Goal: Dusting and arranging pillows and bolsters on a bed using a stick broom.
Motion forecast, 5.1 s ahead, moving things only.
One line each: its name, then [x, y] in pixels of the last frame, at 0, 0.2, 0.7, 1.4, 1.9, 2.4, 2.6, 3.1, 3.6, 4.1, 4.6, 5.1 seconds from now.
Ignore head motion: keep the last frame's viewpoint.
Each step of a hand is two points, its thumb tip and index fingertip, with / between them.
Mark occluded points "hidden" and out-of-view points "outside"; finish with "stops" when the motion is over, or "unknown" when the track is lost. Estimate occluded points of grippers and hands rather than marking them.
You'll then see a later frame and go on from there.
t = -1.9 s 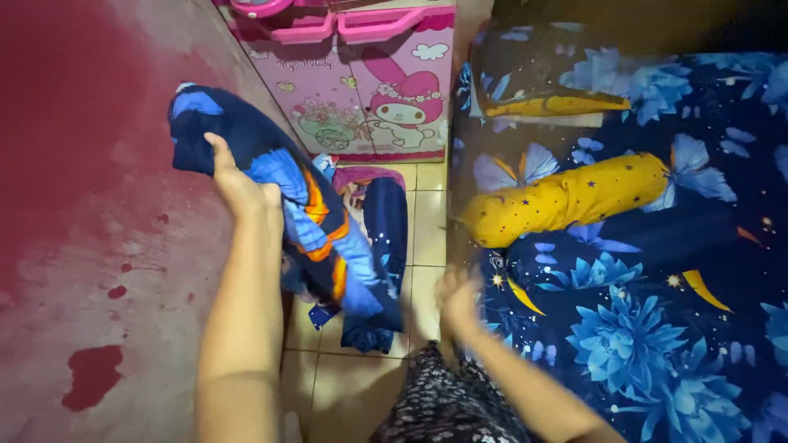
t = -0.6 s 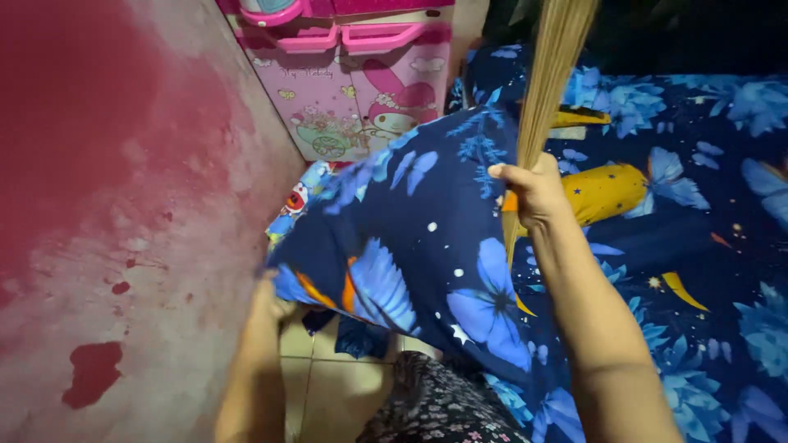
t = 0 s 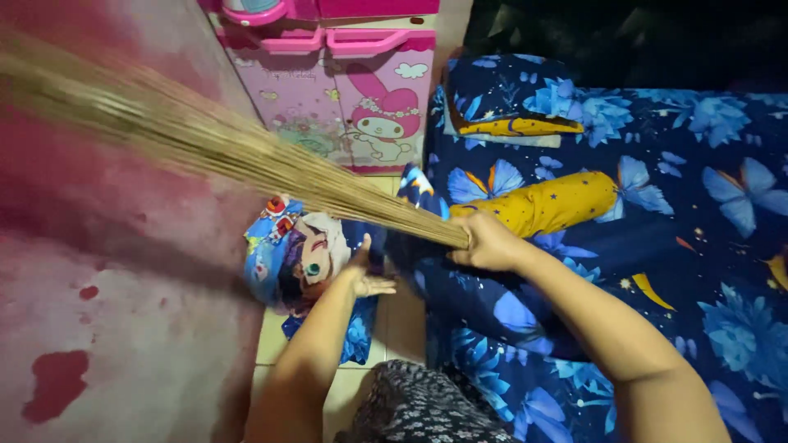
navy butterfly-print pillow: [474, 289] [459, 306] [400, 269] [293, 211] [297, 228] [265, 202] [227, 201] [247, 218] [241, 224] [250, 222] [253, 229] [278, 226]
stick broom: [271, 166] [263, 265] [354, 174] [378, 216] [376, 229] [365, 241] [475, 159] [515, 150] [456, 185] [416, 223] [429, 213] [380, 243]
left hand: [366, 238]/[386, 267] [377, 246]/[404, 265] [354, 248]/[365, 243] [258, 214]/[270, 198] [262, 228]/[272, 207] [224, 203]/[231, 198] [200, 194]/[216, 173] [224, 220]/[230, 199] [205, 225]/[209, 221] [215, 216]/[226, 206] [219, 223]/[234, 200] [259, 208]/[259, 186]
right hand: [450, 257]/[446, 237] [458, 279]/[451, 264] [483, 292]/[477, 263] [457, 305]/[461, 292] [448, 298]/[451, 287] [453, 325]/[452, 310] [498, 252]/[503, 244] [514, 245]/[519, 233] [499, 264]/[502, 256] [458, 279]/[459, 265] [464, 265]/[466, 263] [436, 301]/[439, 291]

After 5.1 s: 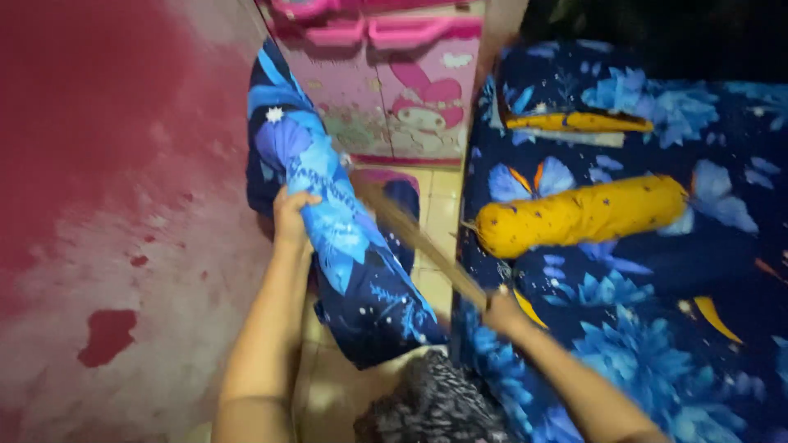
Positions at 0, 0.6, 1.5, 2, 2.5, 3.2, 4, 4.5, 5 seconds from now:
navy butterfly-print pillow: [330, 221] [409, 236] [461, 230] [442, 247] [365, 220] [309, 227] [365, 243] [383, 223] [422, 180]
stick broom: [425, 244] [353, 137] [499, 80] [534, 126] [413, 225] [497, 234] [597, 148] [505, 201] [535, 185]
left hand: [314, 202]/[315, 180] [397, 216]/[387, 214] [400, 219]/[404, 230] [393, 185]/[403, 191] [359, 191]/[354, 194] [325, 208]/[322, 211] [347, 225]/[355, 215] [360, 199]/[371, 186] [385, 126]/[406, 125]
right hand: [478, 309]/[482, 299] [401, 261]/[422, 230] [474, 199]/[479, 165] [573, 231]/[582, 216] [490, 299]/[493, 285] [539, 291]/[546, 281] [510, 252]/[520, 252] [504, 279]/[508, 267] [522, 218]/[519, 224]

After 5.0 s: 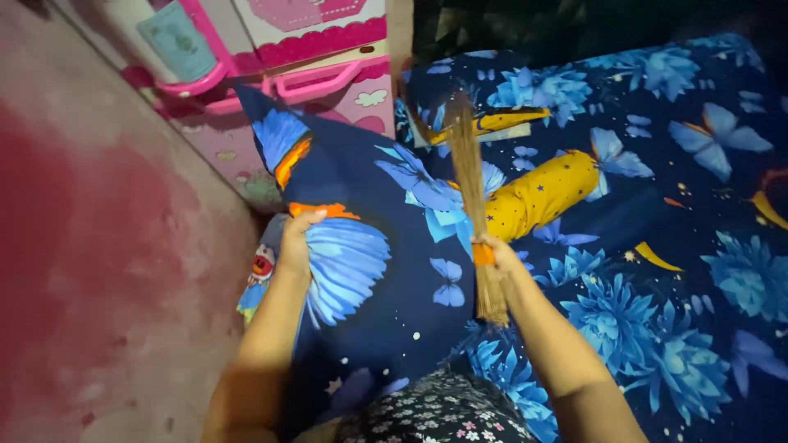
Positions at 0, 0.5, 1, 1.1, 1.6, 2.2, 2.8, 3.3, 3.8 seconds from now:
navy butterfly-print pillow: [376, 252] [458, 204] [501, 151] [503, 146] [509, 107] [506, 39] [488, 42] [496, 39] [495, 31]
stick broom: [473, 203] [612, 168] [656, 119] [660, 112] [626, 86] [579, 40] [535, 72] [558, 52] [557, 33]
left hand: [319, 215]/[339, 204] [410, 154]/[418, 155] [464, 107]/[463, 103] [469, 99]/[467, 95] [490, 57]/[486, 51] outside [489, 74]/[493, 57] [504, 86]/[505, 74] [499, 79]/[497, 77]
right hand: [473, 238]/[472, 243] [565, 213]/[562, 216] [589, 166]/[590, 169] [589, 159]/[590, 162] [558, 119]/[557, 125] [516, 78]/[518, 82] [493, 106]/[491, 109] [514, 93]/[513, 93] [516, 85]/[518, 82]

